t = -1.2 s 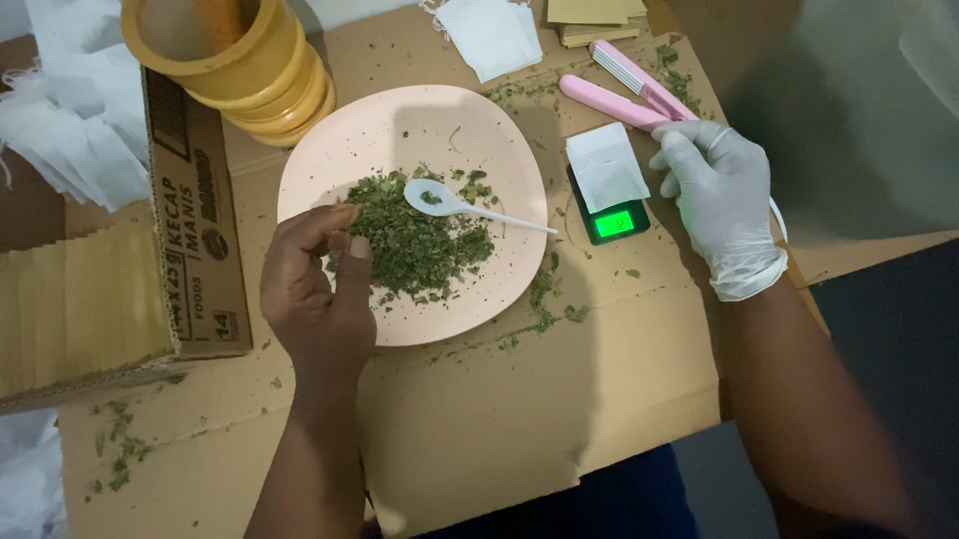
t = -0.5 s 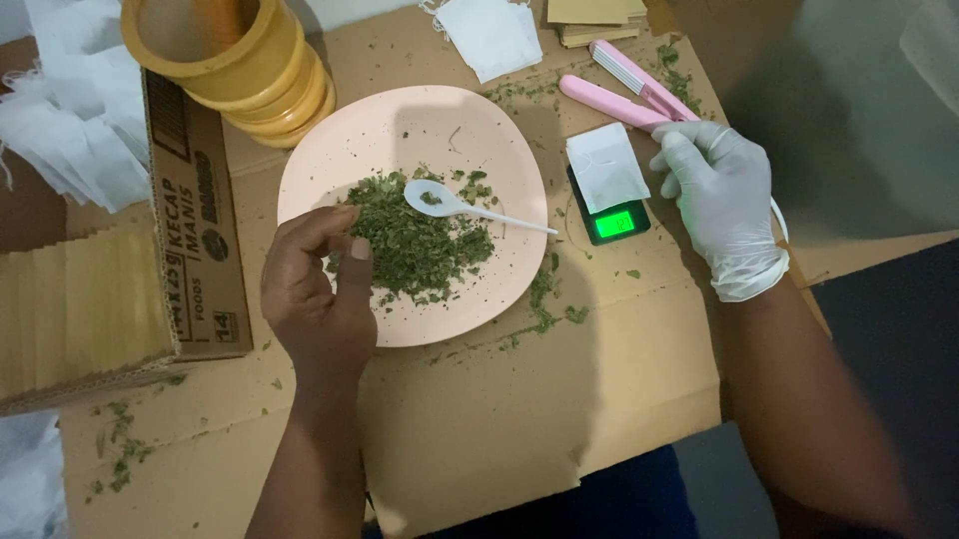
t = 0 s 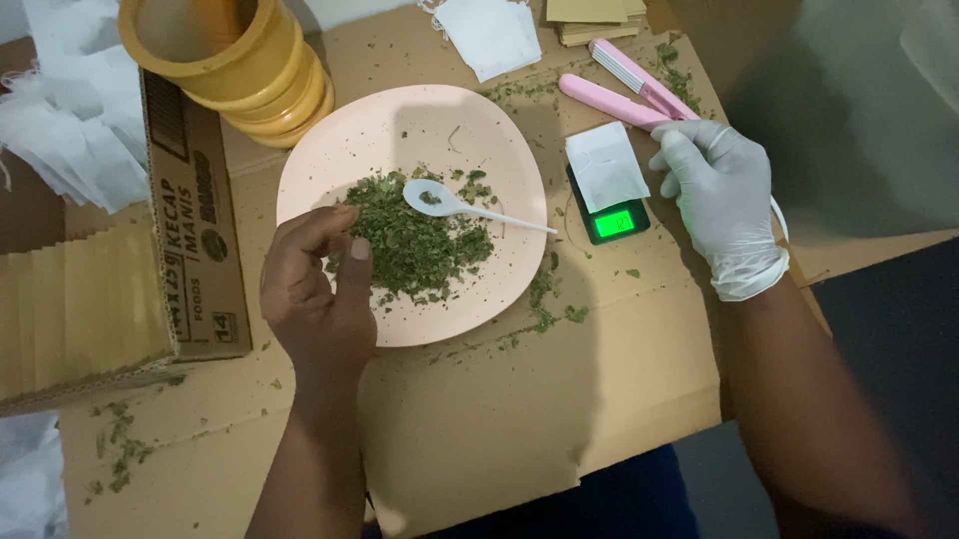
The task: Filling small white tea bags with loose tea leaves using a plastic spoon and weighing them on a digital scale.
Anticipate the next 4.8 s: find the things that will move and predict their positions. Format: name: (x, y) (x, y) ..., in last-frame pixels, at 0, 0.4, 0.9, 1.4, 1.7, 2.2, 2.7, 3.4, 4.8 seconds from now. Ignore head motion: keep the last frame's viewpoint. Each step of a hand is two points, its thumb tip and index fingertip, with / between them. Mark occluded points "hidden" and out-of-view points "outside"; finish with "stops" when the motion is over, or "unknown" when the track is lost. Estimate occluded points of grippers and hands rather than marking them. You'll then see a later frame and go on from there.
small white filled tea bag: (605, 166) (605, 166) (605, 166) (605, 166) (605, 166) (613, 160) (519, 192) (415, 246) (399, 240)
left hand: (353, 239)/(348, 214) (356, 239)/(347, 215) (355, 238)/(348, 217) (351, 239)/(349, 217) (353, 240)/(348, 217) (358, 237)/(351, 215) (393, 245)/(397, 214) (400, 257)/(381, 230) (385, 247)/(359, 218)
right hand: (667, 138)/(660, 130) (667, 136)/(657, 132) (666, 139)/(656, 134) (665, 140)/(656, 131) (640, 153)/(639, 138) (639, 156)/(647, 125) (559, 194)/(562, 154) (453, 248)/(446, 215) (639, 176)/(604, 142)

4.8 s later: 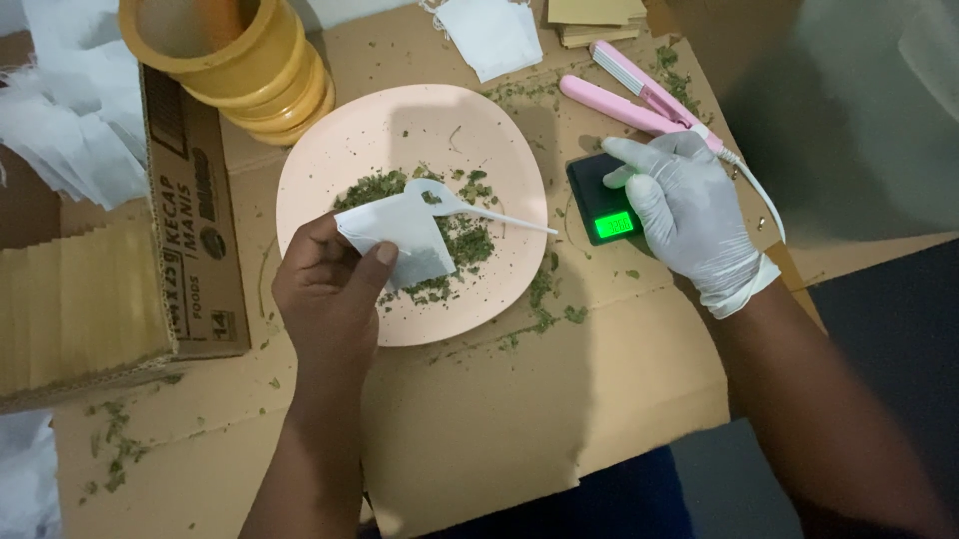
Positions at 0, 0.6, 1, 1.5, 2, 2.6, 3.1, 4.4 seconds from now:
small white filled tea bag: (400, 240) (399, 238) (398, 240) (400, 240) (400, 241) (401, 241) (415, 241) (610, 149)
left hand: (387, 246)/(360, 217) (392, 245)/(361, 216) (391, 246)/(361, 214) (393, 248)/(364, 217) (393, 246)/(364, 215) (390, 247)/(362, 216) (406, 247)/(379, 217) (399, 246)/(387, 210)
right hand: (641, 178)/(606, 143) (638, 172)/(608, 144) (651, 159)/(644, 113) (642, 206)/(633, 124) (638, 208)/(629, 126) (640, 194)/(638, 113) (495, 244)/(486, 198) (640, 164)/(637, 143)

